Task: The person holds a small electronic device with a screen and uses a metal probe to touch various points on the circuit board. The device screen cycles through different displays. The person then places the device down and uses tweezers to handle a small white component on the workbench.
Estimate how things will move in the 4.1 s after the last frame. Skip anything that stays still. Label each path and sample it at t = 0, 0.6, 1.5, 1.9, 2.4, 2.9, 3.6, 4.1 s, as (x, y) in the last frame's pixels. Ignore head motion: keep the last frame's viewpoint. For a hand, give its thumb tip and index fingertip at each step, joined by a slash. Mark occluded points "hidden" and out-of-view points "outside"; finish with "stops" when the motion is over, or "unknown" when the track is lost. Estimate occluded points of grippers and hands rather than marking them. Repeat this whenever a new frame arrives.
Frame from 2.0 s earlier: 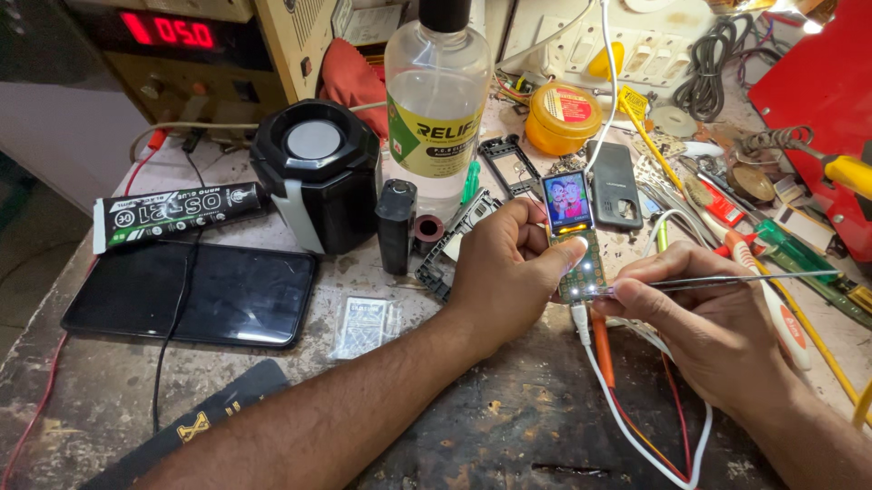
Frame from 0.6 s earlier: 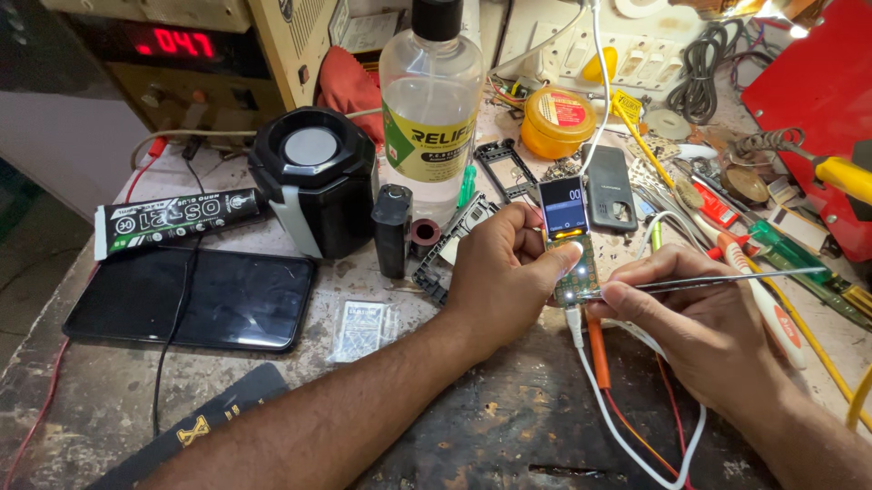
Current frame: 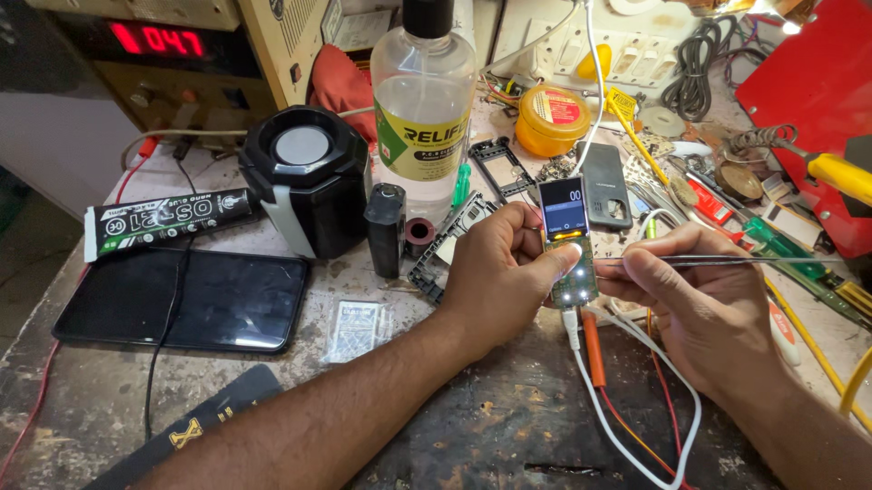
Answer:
long metal tweezers: (715, 260) (714, 262) (714, 265) (707, 280) stops
right hand: (645, 260)/(644, 257) (638, 265)/(642, 258) (640, 267)/(646, 260) (621, 285)/(614, 285) (616, 286)/(614, 284) stops

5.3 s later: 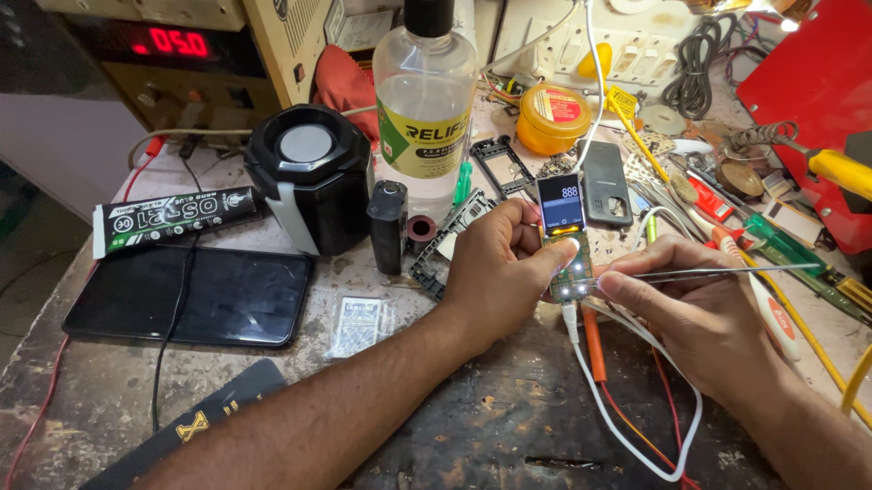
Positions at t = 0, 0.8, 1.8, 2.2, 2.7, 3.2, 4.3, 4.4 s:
long metal tweezers: (704, 274) (707, 278) (707, 280) (701, 276) (707, 282) (707, 280) (719, 262) (719, 263)
right hand: (614, 281)/(613, 276) (618, 288)/(613, 288) (614, 290)/(614, 290) (620, 282)/(616, 283) (614, 287)/(615, 287) (613, 286)/(612, 286) (642, 258)/(646, 255) (639, 262)/(647, 256)

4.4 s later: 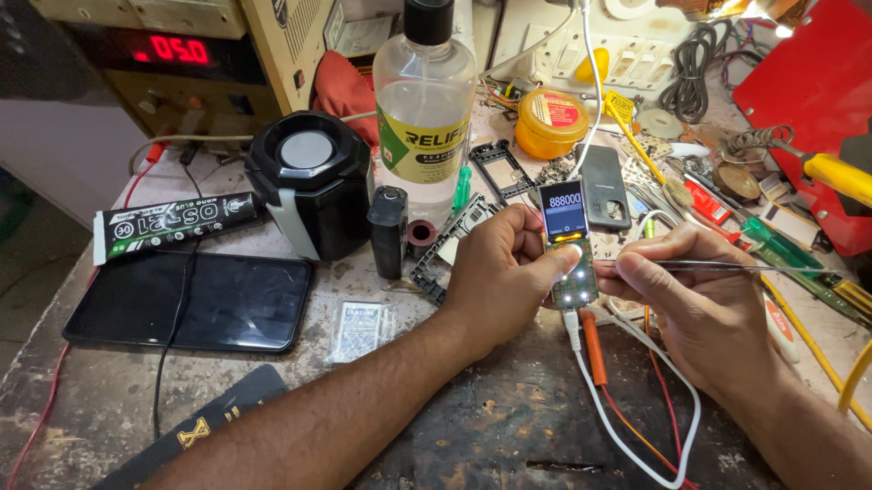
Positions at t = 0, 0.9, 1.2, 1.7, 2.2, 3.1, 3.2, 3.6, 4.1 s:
long metal tweezers: (714, 265) (711, 267) (691, 308) (681, 349) (692, 327) (690, 321) (690, 318) (689, 315) (682, 308)
right hand: (635, 265)/(643, 259) (633, 265)/(639, 258) (610, 305)/(618, 297) (581, 323)/(601, 318) (591, 320)/(601, 312) (591, 316)/(602, 306) (590, 314)/(603, 304) (591, 312)/(601, 303) (594, 308)/(602, 292)

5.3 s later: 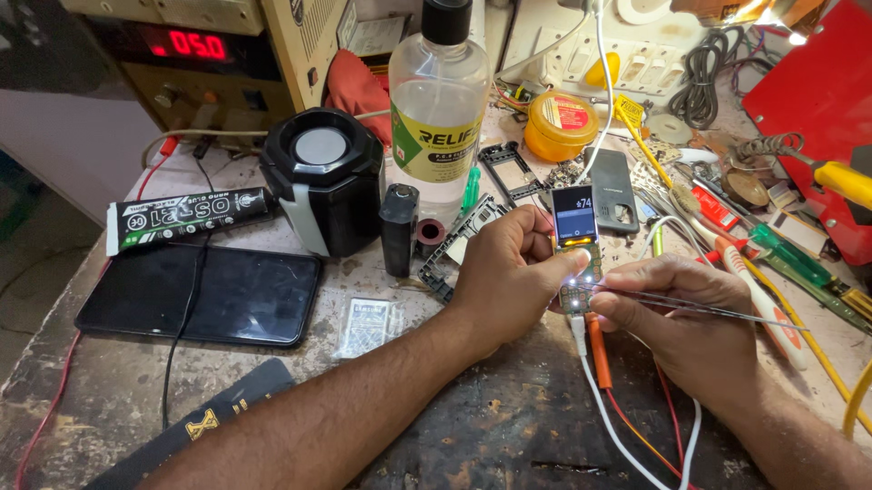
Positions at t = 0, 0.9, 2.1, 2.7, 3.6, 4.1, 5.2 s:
long metal tweezers: (692, 306) (688, 304) (688, 305) (688, 303) (734, 281) (730, 287) (758, 271)
right hand: (606, 304)/(611, 287) (605, 305)/(610, 286) (603, 303)/(611, 283) (603, 301)/(609, 282) (653, 272)/(656, 268) (646, 279)/(652, 276) (665, 267)/(664, 254)

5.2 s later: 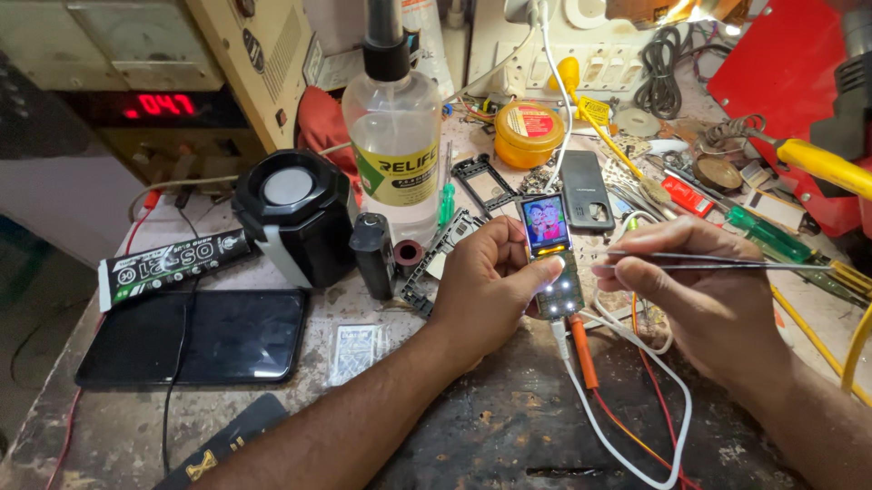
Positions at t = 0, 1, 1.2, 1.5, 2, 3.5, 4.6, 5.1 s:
long metal tweezers: (715, 261) (686, 282) (684, 285) (681, 286) (680, 287) (684, 282) stops
right hand: (629, 266)/(627, 253) (598, 290)/(603, 276) (600, 292)/(607, 284) (598, 295)/(603, 285) (598, 294)/(602, 284) (599, 288)/(604, 274) (601, 287)/(603, 272) (605, 283)/(607, 269)

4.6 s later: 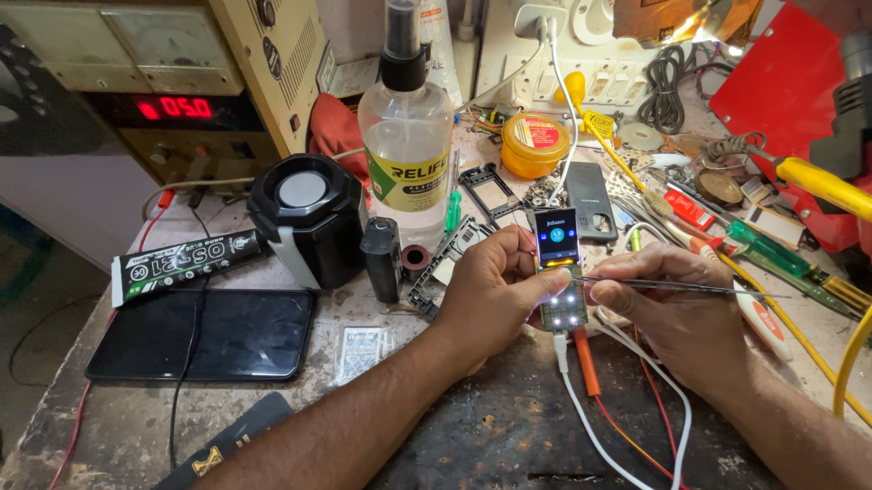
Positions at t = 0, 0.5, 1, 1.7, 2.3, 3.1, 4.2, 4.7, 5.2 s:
long metal tweezers: (684, 286) (684, 286) (683, 286) (685, 286) (677, 293) (672, 292) (673, 304) stops
right hand: (603, 293)/(604, 278) (607, 290)/(608, 276) (607, 289)/(606, 278) (609, 290)/(609, 279) (598, 300)/(599, 287) (595, 302)/(597, 286) (590, 310)/(594, 288) stops

